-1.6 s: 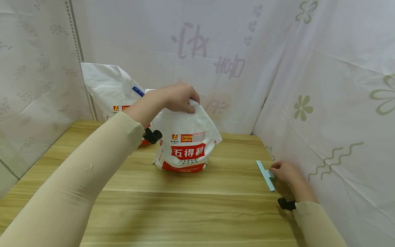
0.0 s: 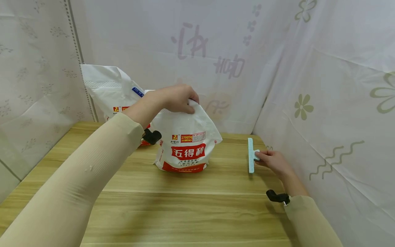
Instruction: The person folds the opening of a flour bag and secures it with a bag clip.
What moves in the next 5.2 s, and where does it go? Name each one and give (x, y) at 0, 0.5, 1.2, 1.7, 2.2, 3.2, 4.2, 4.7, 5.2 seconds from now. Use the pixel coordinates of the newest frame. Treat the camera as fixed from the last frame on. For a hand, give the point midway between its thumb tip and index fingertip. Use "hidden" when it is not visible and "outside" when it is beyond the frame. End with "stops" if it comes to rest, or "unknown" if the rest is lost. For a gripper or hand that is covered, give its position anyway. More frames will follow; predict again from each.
light turquoise bag clip: (252, 155) (248, 143) (247, 132) (250, 127) (244, 123) (220, 115) (208, 118) (206, 119) (205, 119)
right hand: (263, 155) (260, 142) (259, 131) (263, 124) (256, 120) (233, 111) (221, 114) (219, 115) (218, 116)

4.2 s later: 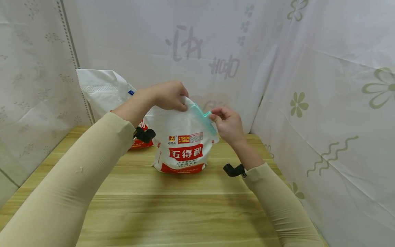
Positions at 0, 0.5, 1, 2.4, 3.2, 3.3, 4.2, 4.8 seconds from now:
left hand: (192, 108) (193, 108) (192, 107) (199, 98) (167, 78) (150, 86) (156, 116) (160, 140)
right hand: (217, 114) (215, 115) (214, 116) (222, 137) (222, 137) (221, 137) (222, 139) (220, 144)

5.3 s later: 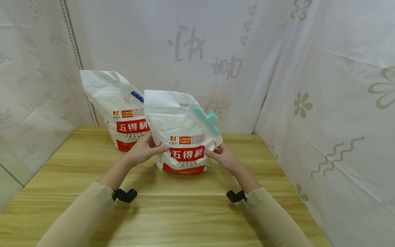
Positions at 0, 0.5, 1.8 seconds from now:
left hand: (175, 140) (177, 146) (175, 157)
right hand: (212, 145) (209, 151) (207, 155)

